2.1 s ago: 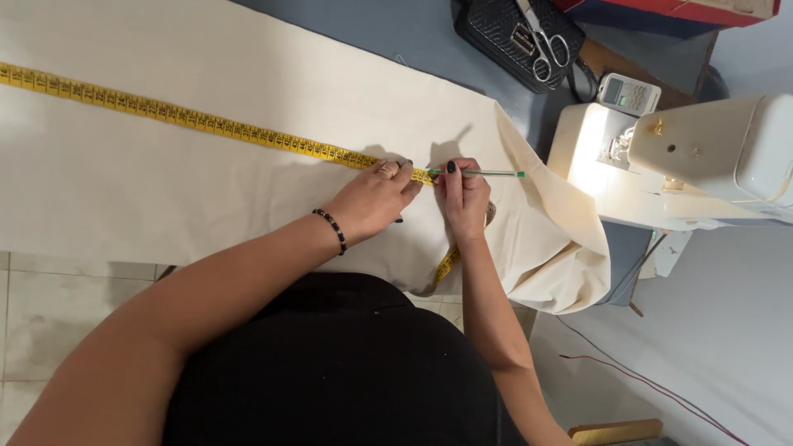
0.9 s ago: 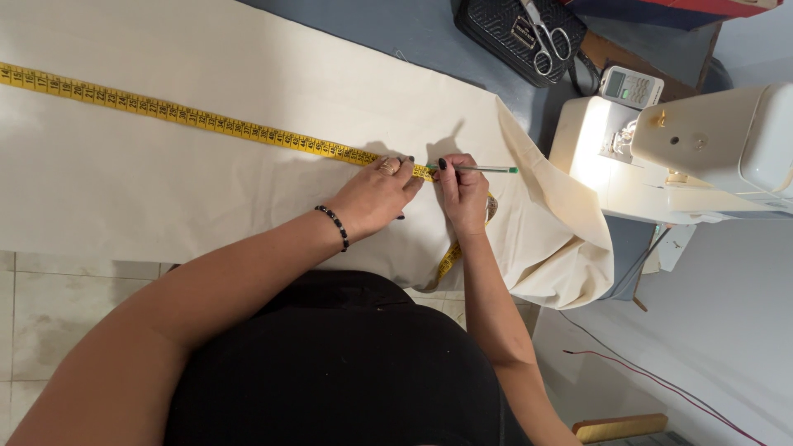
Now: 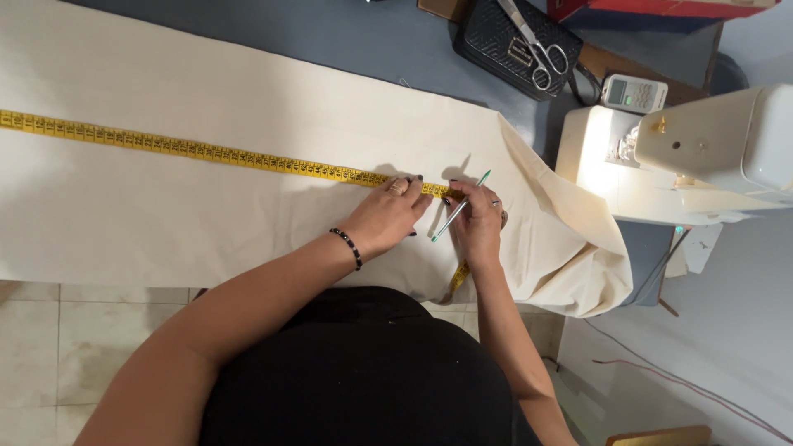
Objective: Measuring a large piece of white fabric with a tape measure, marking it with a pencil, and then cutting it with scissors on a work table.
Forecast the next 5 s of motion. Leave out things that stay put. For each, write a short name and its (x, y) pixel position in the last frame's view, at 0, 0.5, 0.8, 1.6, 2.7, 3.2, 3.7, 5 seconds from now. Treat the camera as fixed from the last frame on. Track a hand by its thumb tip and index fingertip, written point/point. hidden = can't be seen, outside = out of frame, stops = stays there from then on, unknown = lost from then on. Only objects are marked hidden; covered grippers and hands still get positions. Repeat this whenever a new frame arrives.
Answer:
yellow tape measure: (254, 160) (254, 159) (246, 156) (328, 172) (294, 108) (314, 226) (337, 363) (337, 363)
green-tipped pen: (460, 207) (459, 196) (458, 200) (467, 201) (497, 164) hidden hidden (512, 62)
large white fabric: (285, 186) (285, 186) (285, 186) (285, 186) (285, 186) (285, 186) (285, 186) (290, 145)
left hand: (412, 223)/(427, 196) (412, 225)/(427, 196) (411, 213)/(424, 192) (116, 171)/(98, 188) unknown
right hand: (448, 198)/(453, 185) (441, 194)/(451, 181) (445, 194)/(449, 188) (465, 200)/(458, 189) (482, 156)/(486, 144) unknown

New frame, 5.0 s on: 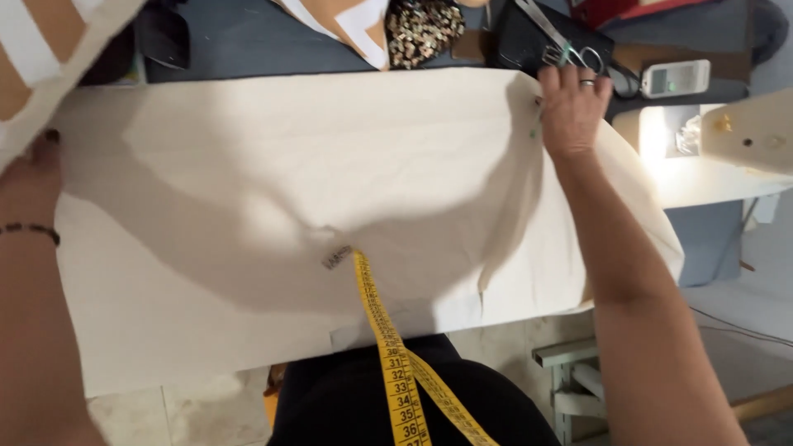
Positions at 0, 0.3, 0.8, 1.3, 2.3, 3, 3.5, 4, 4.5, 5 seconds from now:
yellow tape measure: (394, 365) (394, 365) (394, 365) (394, 365) (394, 365) outside outside (315, 328) (213, 275) (185, 334)
green-tipped pen: (553, 81) (506, 170) (525, 191) (646, 268) (668, 238) hidden hidden hidden (377, 272) (297, 324)
large white fabric: (359, 211) (345, 220) (360, 224) (389, 216) (388, 208) (380, 205) stops
left hand: (59, 129)/(48, 123) (220, 255)/(174, 208) (202, 291)/(152, 256) (200, 282)/(150, 255) (230, 276)/(194, 244) outside outside/(337, 410) (85, 423)/(102, 414) (84, 299)/(69, 292) (92, 331)/(78, 310)
right hand: (556, 90)/(551, 79) (489, 167)/(502, 140) (510, 181)/(519, 153) (608, 268)/(650, 260) (676, 249)/(691, 231) outside outside (571, 231)/(561, 223) (367, 259)/(361, 238) (293, 330)/(292, 314)

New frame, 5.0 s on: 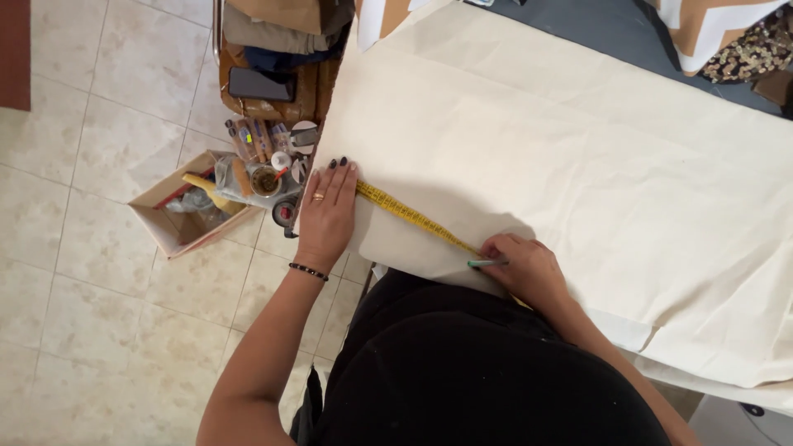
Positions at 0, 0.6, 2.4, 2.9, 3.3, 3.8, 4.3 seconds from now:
yellow tape measure: (428, 224) (418, 209) (490, 233) (494, 233) (491, 231) (493, 230) (499, 231)
green-tipped pen: (488, 263) (493, 222) (726, 302) (717, 296) stops
left hand: (350, 187)/(354, 166) (376, 214)/(341, 175) (345, 176)/(321, 218) (345, 174)/(327, 181) (344, 174)/(322, 194) (522, 224)/(534, 196) (659, 318)/(674, 292)
right hand: (481, 266)/(488, 252) (469, 235)/(471, 223) (701, 299)/(703, 304) (699, 295)/(712, 308) (700, 295)/(707, 303) stops

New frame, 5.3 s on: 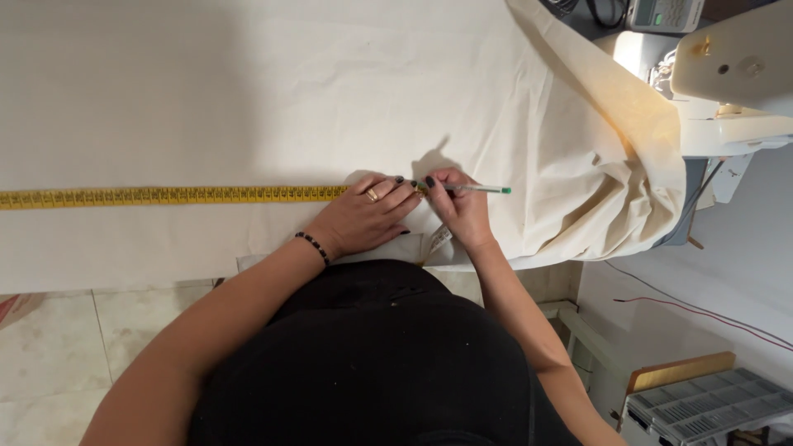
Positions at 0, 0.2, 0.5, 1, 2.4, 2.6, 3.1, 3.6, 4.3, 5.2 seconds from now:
yellow tape measure: (242, 195) (242, 193) (242, 193) (241, 193) (237, 191) (229, 191) (218, 202) (312, 236) (257, 253) (283, 177)
green-tipped pen: (471, 187) (471, 182) (469, 182) (466, 182) (463, 204) (461, 204) (479, 219) (529, 245) (535, 307) (391, 413)
left hand: (413, 224)/(422, 195) (413, 224)/(421, 193) (412, 224)/(420, 194) (412, 224)/(421, 194) (411, 226)/(421, 196) (410, 222)/(421, 195) (310, 206)/(314, 199) (151, 266)/(154, 259) outside outside
right hand: (428, 177)/(427, 181) (429, 175)/(430, 180) (428, 175)/(430, 180) (427, 176)/(429, 179) (442, 192)/(449, 178) (442, 189)/(449, 176) (454, 202)/(463, 186) (500, 225)/(507, 215) (511, 293)/(512, 278) (387, 391)/(385, 377)

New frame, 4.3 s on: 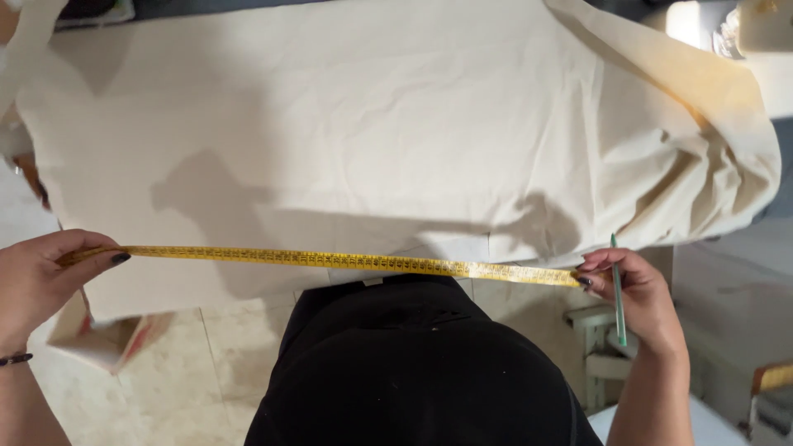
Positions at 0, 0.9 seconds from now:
yellow tape measure: (347, 261) (358, 196)
green-tipped pen: (617, 291) (478, 412)
left hand: (120, 252)/(120, 251) (277, 30)/(253, 24)
right hand: (588, 280)/(588, 265) (471, 391)/(468, 377)

